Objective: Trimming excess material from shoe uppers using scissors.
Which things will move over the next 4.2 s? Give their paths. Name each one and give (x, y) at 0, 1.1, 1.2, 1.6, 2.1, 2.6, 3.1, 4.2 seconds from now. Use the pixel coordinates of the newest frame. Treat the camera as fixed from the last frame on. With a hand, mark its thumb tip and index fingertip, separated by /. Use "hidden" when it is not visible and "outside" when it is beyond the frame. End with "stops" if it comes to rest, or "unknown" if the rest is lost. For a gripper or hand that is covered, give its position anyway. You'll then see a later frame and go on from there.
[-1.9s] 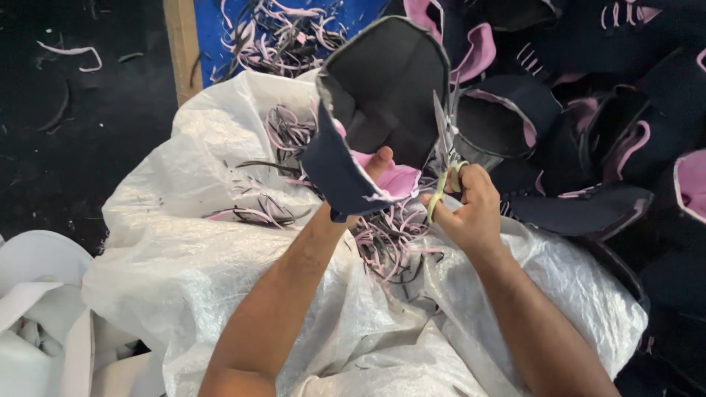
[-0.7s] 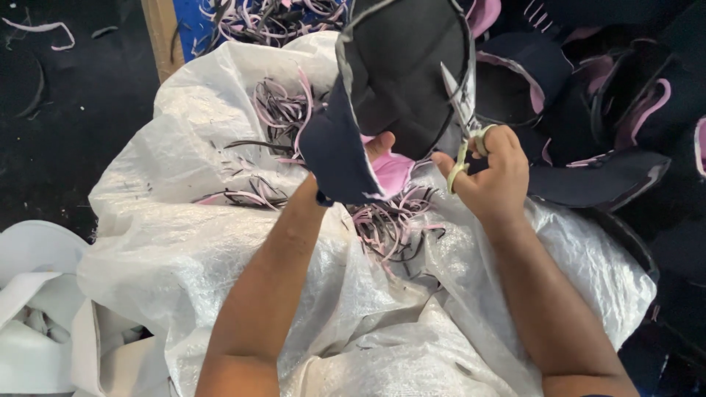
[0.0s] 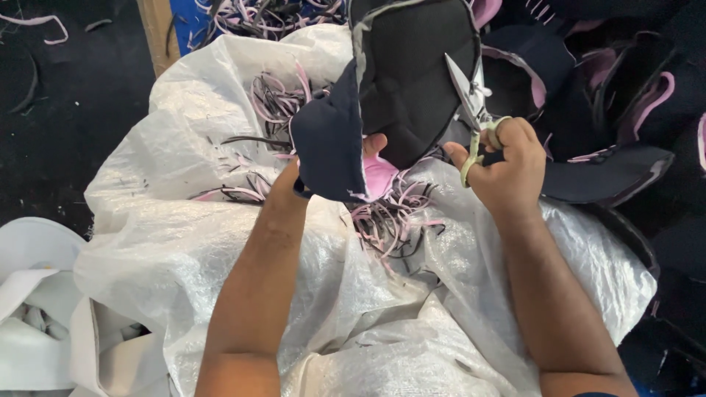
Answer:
scissors with yellow-green handles: (475, 119) (512, 109) (532, 102) (507, 94) (537, 103) (561, 99) (560, 98) (554, 97)
navy shoe upper with pink laces: (381, 99) (379, 106) (385, 116) (420, 153) (432, 127) (483, 109) (476, 114) (464, 111)
left hand: (382, 142)/(364, 122) (369, 149)/(358, 134) (372, 154)/(365, 138) (394, 172)/(407, 136) (385, 140)/(411, 109) (406, 146)/(411, 119) (436, 177)/(440, 170) (441, 173)/(447, 128)
right hand: (445, 153)/(491, 149) (475, 136)/(506, 153) (487, 129)/(503, 145) (471, 134)/(481, 140) (482, 148)/(486, 126) (489, 125)/(498, 103) (490, 130)/(492, 105) (492, 120)/(496, 106)

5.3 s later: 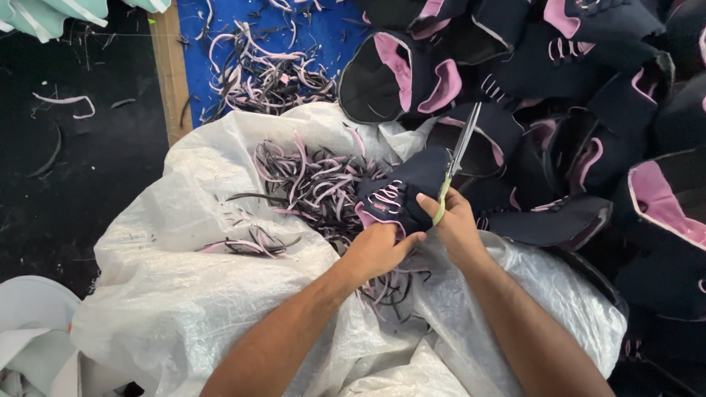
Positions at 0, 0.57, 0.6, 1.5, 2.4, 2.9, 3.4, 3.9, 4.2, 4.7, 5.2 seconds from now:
scissors with yellow-green handles: (456, 163) (451, 166) (450, 166) (448, 166) (448, 167) (448, 169) (447, 168) (437, 174) (454, 174) stops
navy shoe upper with pink laces: (406, 193) (403, 196) (403, 195) (402, 196) (401, 197) (402, 198) (401, 197) (390, 180) (397, 165) (394, 163) (394, 170)
left hand: (422, 238)/(407, 237) (425, 245)/(407, 243) (425, 245)/(407, 243) (424, 249)/(412, 237) (423, 252)/(407, 244) (422, 253)/(411, 241) (424, 248)/(409, 239) (371, 189)/(372, 182) (374, 196)/(376, 179) (371, 198)/(376, 177) (396, 207)/(394, 186)
right hand: (423, 197)/(420, 188) (422, 198)/(420, 189) (422, 198)/(420, 189) (420, 198)/(418, 190) (419, 200)/(418, 192) (419, 201)/(417, 192) (418, 201)/(416, 191) (410, 210)/(416, 206) (419, 200)/(422, 196) stops

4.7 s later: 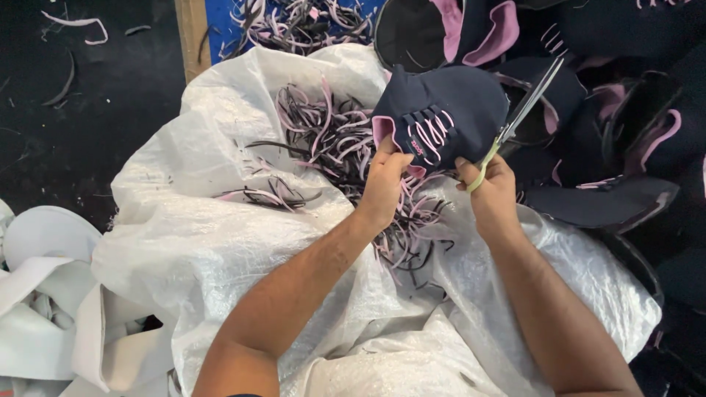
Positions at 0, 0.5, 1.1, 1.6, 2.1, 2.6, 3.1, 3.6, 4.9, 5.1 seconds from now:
scissors with yellow-green handles: (506, 131) (503, 135) (505, 138) (554, 133) (519, 123) (424, 179) (427, 170) (429, 174) (432, 173) (445, 165)
navy shoe upper with pink laces: (439, 119) (438, 127) (437, 126) (446, 136) (423, 126) (356, 96) (367, 102) (379, 103) (379, 104) (387, 102)
left hand: (408, 156)/(417, 134) (435, 169)/(436, 145) (447, 187)/(443, 162) (442, 182)/(440, 161) (434, 164)/(427, 145) (373, 114)/(365, 94) (382, 120)/(375, 97) (391, 125)/(387, 107) (389, 122)/(383, 107) (383, 122)/(376, 119)
right hand: (461, 160)/(463, 154) (459, 166)/(461, 156) (459, 169)/(461, 155) (494, 153)/(501, 150) (487, 151)/(486, 152) (414, 224)/(426, 201) (418, 203)/(425, 205) (413, 211)/(431, 205) (416, 204)/(428, 208) (430, 193)/(449, 193)

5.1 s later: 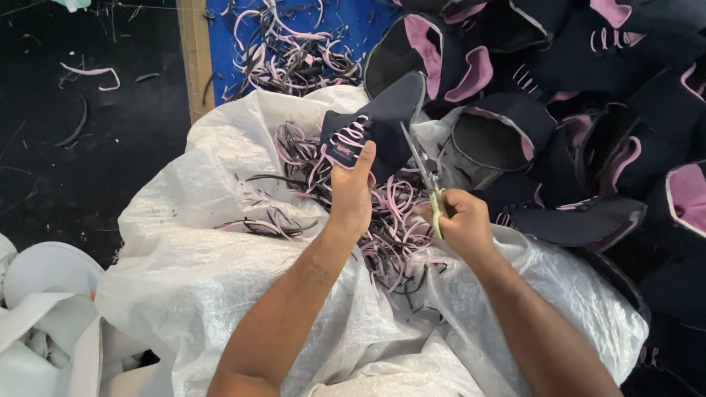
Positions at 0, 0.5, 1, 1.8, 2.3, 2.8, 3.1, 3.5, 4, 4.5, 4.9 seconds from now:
scissors with yellow-green handles: (430, 185) (439, 176) (434, 180) (444, 177) (446, 176) (454, 172) (451, 175) (465, 168) (455, 170) (461, 171) (461, 167)
navy shoe upper with pink laces: (372, 130) (364, 108) (372, 116) (378, 126) (384, 129) (394, 131) (390, 127) (401, 127) (371, 109) (386, 121) (366, 129)
left hand: (369, 148)/(363, 147) (380, 157)/(373, 143) (384, 162)/(380, 152) (401, 175)/(395, 177) (403, 177)/(397, 178) (408, 183)/(403, 185) (404, 181)/(399, 178) (400, 179)/(401, 170) (356, 139)/(357, 143) (370, 152)/(363, 158) (305, 132)/(325, 132)
right hand: (418, 212)/(436, 211) (421, 208)/(438, 207) (414, 217)/(426, 217) (427, 210)/(430, 214) (427, 206)/(431, 211) (438, 204)/(436, 205) (431, 203)/(436, 215) (453, 204)/(440, 213) (455, 212)/(436, 214) (464, 217)/(445, 215) (442, 204)/(443, 213)

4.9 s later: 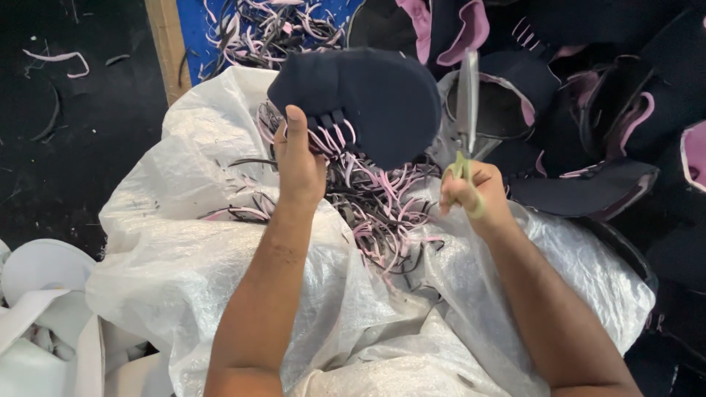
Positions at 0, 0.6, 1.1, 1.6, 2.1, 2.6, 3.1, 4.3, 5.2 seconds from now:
scissors with yellow-green handles: (464, 141) (435, 191) (431, 179) (424, 187) (451, 148) (662, 157) (551, 109) outside (674, 161)
navy shoe upper with pink laces: (359, 105) (365, 152) (359, 149) (362, 156) (379, 168) (561, 117) hidden hidden hidden
left hand: (292, 112)/(315, 111) (343, 134)/(341, 109) (337, 131)/(335, 109) (345, 134)/(346, 118) (372, 146)/(368, 134) (351, 119)/(350, 128) (387, 170)/(379, 152) (363, 191)/(360, 181) (317, 203)/(301, 196)
right hand: (444, 182)/(447, 192) (455, 238)/(420, 225) (427, 218)/(432, 222) (425, 230)/(423, 226) (430, 178)/(431, 184) (634, 175)/(641, 161) (509, 138)/(497, 138) outside (646, 163)/(632, 166)

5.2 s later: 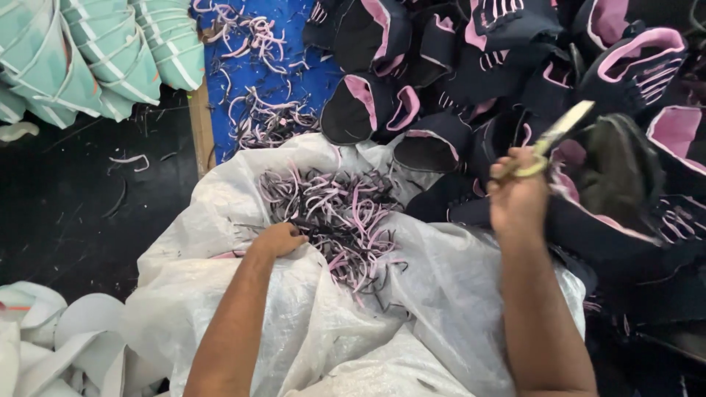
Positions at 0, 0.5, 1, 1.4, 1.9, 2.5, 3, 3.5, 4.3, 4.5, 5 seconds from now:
scissors with yellow-green handles: (543, 146) (651, 167) (500, 136) (433, 107) (426, 117) (431, 110) (434, 105) (431, 112) (423, 110) (396, 167) (399, 173)
left hand: (306, 241)/(295, 239) (309, 236)/(303, 227) (309, 233)/(302, 224) (308, 233)/(303, 224) (309, 230)/(302, 220) (308, 233)/(303, 223) (304, 224)/(300, 217) (308, 226)/(303, 217) (307, 218)/(303, 209) (308, 210)/(292, 181) (327, 219)/(322, 199)
right hand: (524, 151)/(517, 156) (669, 163)/(639, 156) (526, 175)/(472, 172) (429, 109)/(418, 131) (419, 118)/(418, 141) (420, 121)/(423, 141) (424, 128)/(424, 137) (420, 116)/(422, 139) (423, 139)/(418, 140) (406, 195)/(401, 191) (399, 204)/(394, 202)

